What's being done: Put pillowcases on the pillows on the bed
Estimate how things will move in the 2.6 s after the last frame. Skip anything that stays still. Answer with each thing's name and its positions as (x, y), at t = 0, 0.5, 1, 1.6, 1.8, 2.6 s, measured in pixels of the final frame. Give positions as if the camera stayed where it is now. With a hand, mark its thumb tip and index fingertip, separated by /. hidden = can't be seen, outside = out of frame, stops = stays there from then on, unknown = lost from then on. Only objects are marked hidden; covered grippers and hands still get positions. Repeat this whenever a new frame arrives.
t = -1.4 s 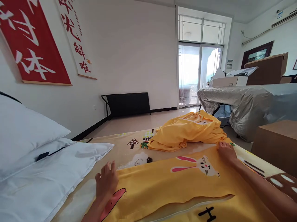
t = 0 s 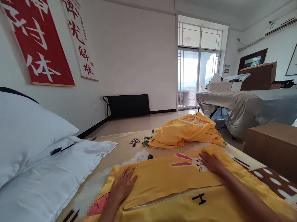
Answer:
yellow rabbit-print pillowcase: (179, 197) (179, 206) (182, 199) (179, 199) (179, 201) (177, 193)
left hand: (135, 177)/(134, 168) (159, 171)/(162, 165) (175, 174)/(177, 165) (121, 182)/(120, 174) (151, 172)/(153, 162) unknown
right hand: (202, 159)/(199, 154) (176, 181)/(171, 172) (169, 167)/(165, 169) (211, 158)/(210, 152) (185, 163)/(181, 157) (212, 158)/(211, 152)

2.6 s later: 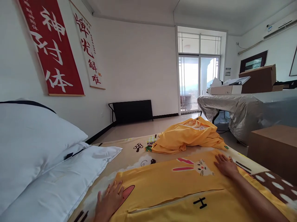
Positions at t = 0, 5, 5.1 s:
yellow rabbit-print pillowcase: (181, 199) outside outside
right hand: (214, 162)/(213, 156) outside/(241, 205) (206, 215)/(199, 192)

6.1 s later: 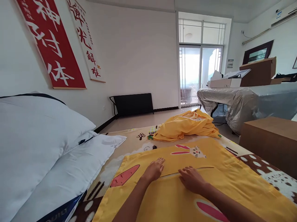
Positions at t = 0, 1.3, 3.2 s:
yellow rabbit-print pillowcase: (179, 188) (188, 169) (194, 190)
white pillow: (36, 142) (36, 142) (124, 109)
left hand: (162, 167)/(164, 160) (174, 154)/(169, 147) (84, 148)/(101, 131)
right hand: (184, 174)/(183, 176) (181, 204)/(181, 210) (180, 171)/(159, 137)

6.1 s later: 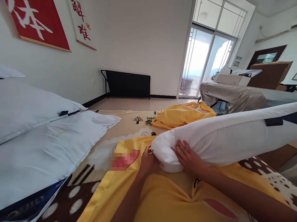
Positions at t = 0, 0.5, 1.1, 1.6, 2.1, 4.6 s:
yellow rabbit-print pillowcase: (169, 191) (171, 185) (164, 187) (159, 189) (149, 179) (160, 207)
white pillow: (225, 139) (217, 131) (237, 139) (231, 152) (237, 152) (250, 178)
left hand: (155, 152)/(155, 145) (157, 165)/(158, 161) unknown
right hand: (179, 158)/(171, 148) (181, 143)/(182, 146) (186, 148)/(185, 150) (189, 158)/(186, 156) (180, 165)/(174, 162) (177, 173)/(169, 154)

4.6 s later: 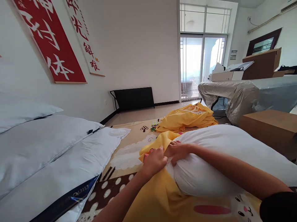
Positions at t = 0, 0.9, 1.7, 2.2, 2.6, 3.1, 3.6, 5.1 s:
yellow rabbit-print pillowcase: (160, 185) (153, 162) (158, 163) (158, 162) (165, 165) (164, 164) (163, 164) (165, 159)
white pillow: (227, 160) (229, 161) (230, 155) (231, 155) (230, 146) (229, 146) hidden (228, 157)
left hand: (163, 158)/(163, 154) (171, 132)/(172, 131) (168, 152)/(169, 149) (167, 160)/(166, 161) (175, 155)/(175, 156) (177, 157)/(177, 157) (188, 154)/(185, 155) (200, 159)/(200, 158)
right hand: (173, 163)/(167, 151) (184, 146)/(184, 145) (187, 131)/(188, 130) (190, 168)/(180, 163) (186, 143)/(174, 140) (184, 137)/(172, 135) unknown

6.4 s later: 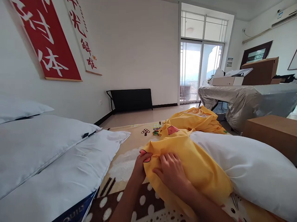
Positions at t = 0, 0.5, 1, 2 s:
yellow rabbit-print pillowcase: (188, 163) (184, 166) (186, 169) (183, 171)
white pillow: (241, 170) (235, 166) (234, 165) (231, 167)
left hand: (152, 155)/(151, 154) (146, 158)/(148, 168) (161, 180)/(154, 182) (148, 177)/(149, 175)
right hand: (157, 168)/(160, 163) (167, 193)/(168, 193) (166, 202)/(162, 203) (163, 184)/(162, 180)

